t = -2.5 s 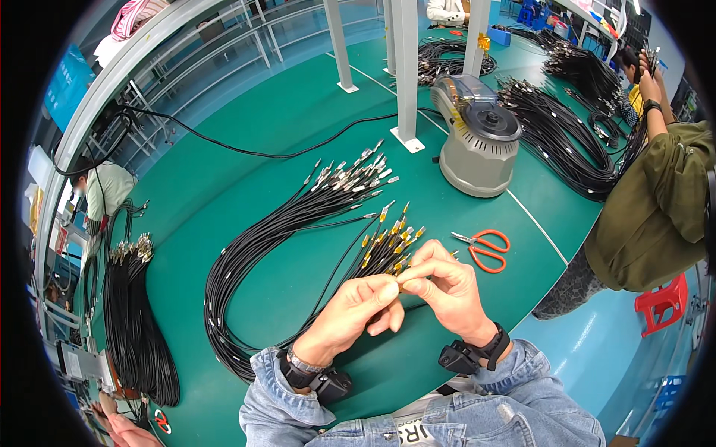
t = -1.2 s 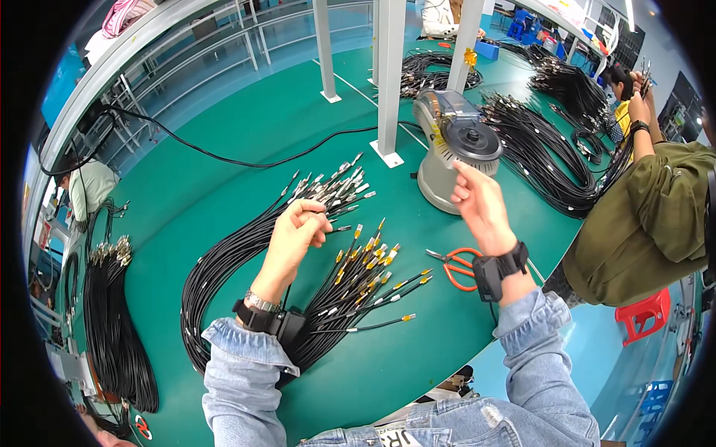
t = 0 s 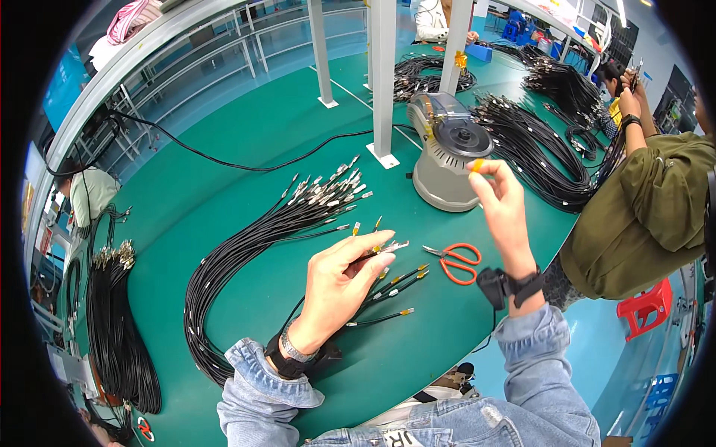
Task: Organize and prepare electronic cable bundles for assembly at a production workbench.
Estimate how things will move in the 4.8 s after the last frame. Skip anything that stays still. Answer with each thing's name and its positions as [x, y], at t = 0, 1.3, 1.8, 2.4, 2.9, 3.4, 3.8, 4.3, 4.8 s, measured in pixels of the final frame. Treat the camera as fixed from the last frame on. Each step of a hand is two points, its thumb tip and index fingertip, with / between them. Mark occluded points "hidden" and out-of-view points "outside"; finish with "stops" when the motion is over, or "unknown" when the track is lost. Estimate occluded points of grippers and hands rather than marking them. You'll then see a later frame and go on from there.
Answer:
black cable with metal plug: [378, 250] [375, 256] [368, 256] [372, 295] [374, 296] [377, 297] [377, 297] [379, 297] [373, 294]
piece of yellow tape: [477, 165] [460, 143] [411, 248] [379, 294] [381, 303] [381, 302] [382, 302] [381, 305] [373, 297]
left hand: [387, 255]/[387, 242] [375, 265]/[375, 254] [359, 264]/[360, 256] [360, 301]/[363, 295] [361, 303]/[364, 298] [364, 304]/[367, 299] [365, 306]/[368, 300] [361, 305]/[374, 296] [360, 300]/[370, 287]
right hand: [471, 183]/[472, 179] [459, 156]/[469, 137] [413, 258]/[410, 253] [379, 303]/[381, 307] [381, 304]/[381, 310] [381, 305]/[381, 311] [382, 304]/[382, 310] [384, 309]/[378, 310] [380, 307]/[375, 304]

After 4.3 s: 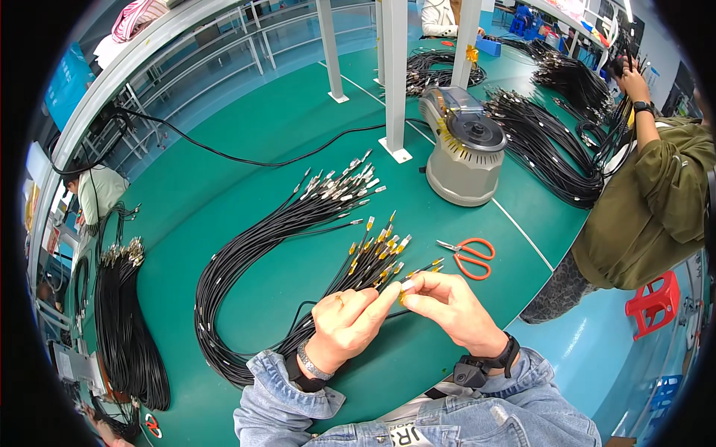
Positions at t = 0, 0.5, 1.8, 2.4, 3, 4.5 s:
black cable bundle with white labels: [208, 303] [208, 303] [208, 303] [208, 303] [208, 303] [208, 359]
left hand: [381, 298]/[396, 289] [381, 293]/[392, 279] [391, 291]/[389, 289] [389, 294]/[390, 299] [384, 289]/[396, 315] [208, 366]/[183, 358]
right hand: [406, 302]/[400, 303] [402, 299]/[397, 297] [401, 298]/[405, 298] [400, 298]/[406, 294] [406, 290]/[400, 284] [329, 389]/[297, 372]

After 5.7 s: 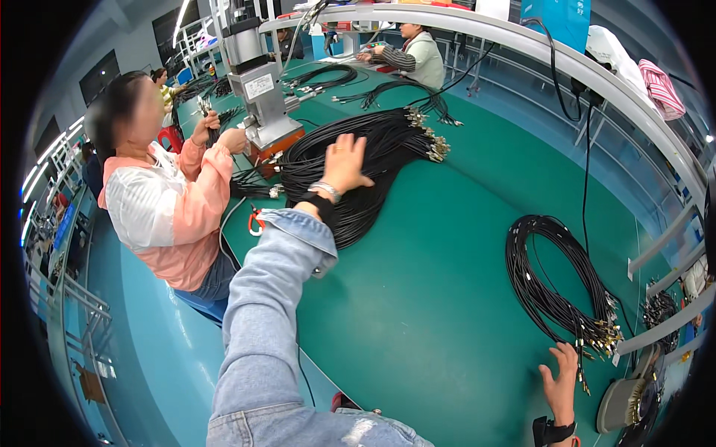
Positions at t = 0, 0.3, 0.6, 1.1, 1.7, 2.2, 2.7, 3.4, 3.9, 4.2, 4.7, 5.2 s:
thick black cable bundle: [319, 151] [326, 150] [323, 147] [329, 140] [359, 126] [360, 110] [357, 123] [339, 96] [296, 181] [302, 186] [303, 176] [343, 168]
left hand: [366, 182]/[362, 137] [347, 175]/[337, 152] [348, 169]/[341, 153] [360, 165]/[350, 151] [412, 141]/[401, 124] [416, 120]/[403, 118] [414, 139]/[400, 131] [424, 108]/[411, 99] [401, 258]/[410, 234] [367, 244]/[342, 225] [317, 194]/[350, 204] [331, 112]/[376, 125]
right hand: [542, 373]/[553, 352] [519, 360]/[526, 343] [512, 355]/[517, 339] [517, 345]/[520, 332] [526, 323]/[530, 315] [532, 317]/[536, 311] [532, 318]/[536, 311] [525, 328]/[527, 316] [445, 226]/[428, 227] [452, 222]/[447, 224] [469, 211]/[460, 212] [577, 256]/[574, 263]

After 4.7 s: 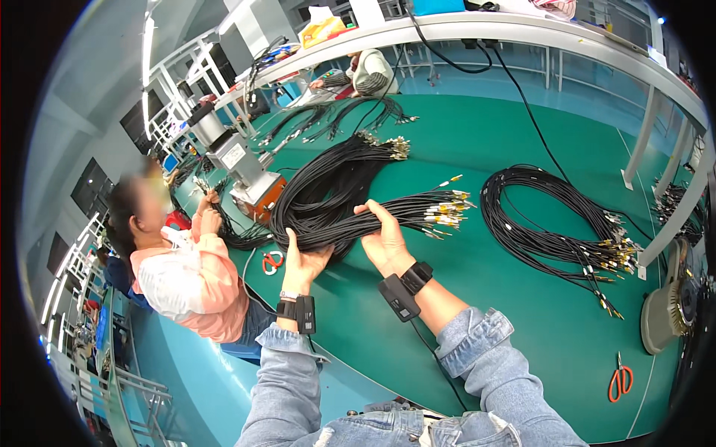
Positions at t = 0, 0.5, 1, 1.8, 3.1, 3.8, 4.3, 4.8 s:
thick black cable bundle: [291, 218] [316, 201] [305, 207] [357, 234] [343, 242] [367, 252] [381, 260] [389, 254]
left hand: [286, 226]/[316, 225] [276, 171]/[310, 166] [274, 158]/[302, 166] [302, 171]/[328, 181] [392, 202]/[394, 178] [489, 325]/[503, 295] [510, 344]/[524, 325] [515, 351]/[519, 345]
right hand: [370, 200]/[364, 204] [476, 198]/[475, 204] [461, 209]/[461, 215] [467, 200]/[469, 206] [479, 340]/[469, 341] [565, 333]/[569, 322] [566, 343]/[570, 335] [548, 354]/[553, 347]

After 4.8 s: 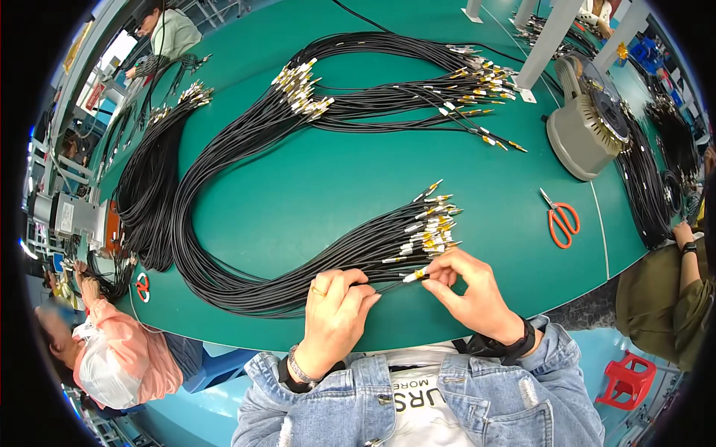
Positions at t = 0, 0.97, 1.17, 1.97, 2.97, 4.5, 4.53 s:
black cable with metal plug: [409, 278] [420, 303] [419, 303] [419, 306] [419, 309] [418, 324] [289, 319]
left hand: [373, 297]/[369, 291] [416, 308]/[416, 300] [416, 309]/[416, 301] [417, 310]/[420, 300] [416, 309]/[419, 298] [406, 317]/[411, 301] [401, 308]/[405, 292]
right hand: [429, 280]/[432, 267] [437, 295]/[435, 302] [436, 297]/[435, 302] [431, 300]/[432, 307] [431, 302]/[429, 310] [438, 324]/[437, 326] [440, 321]/[439, 322]

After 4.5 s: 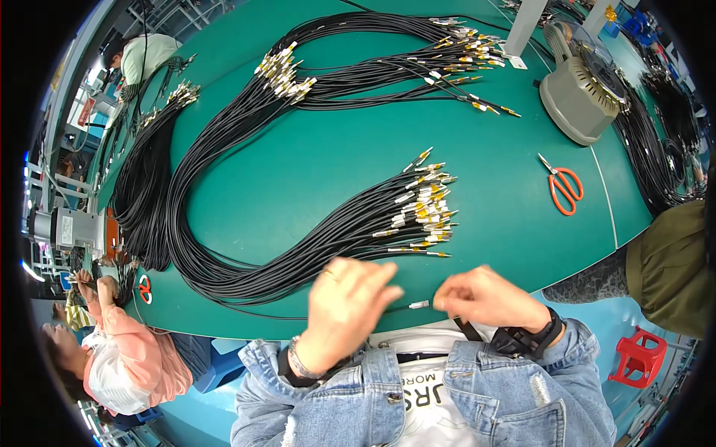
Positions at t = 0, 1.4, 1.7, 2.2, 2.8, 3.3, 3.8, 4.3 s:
black cable with metal plug: [403, 251] [395, 278] [397, 282] [396, 292] [396, 297] [397, 298] [397, 298] [391, 307]
left hand: [390, 287]/[392, 267] [391, 281]/[390, 269] [391, 286]/[391, 274] [384, 291]/[386, 278] [385, 290]/[383, 281] [381, 287]/[382, 277] [381, 292]/[380, 283] [370, 301]/[370, 300]
right hand: [436, 299]/[435, 301] [400, 270]/[401, 284] [400, 275]/[400, 286] [406, 282]/[404, 294] [398, 284]/[402, 296] [390, 281]/[398, 294] [392, 285]/[396, 297] [391, 294]/[396, 296]

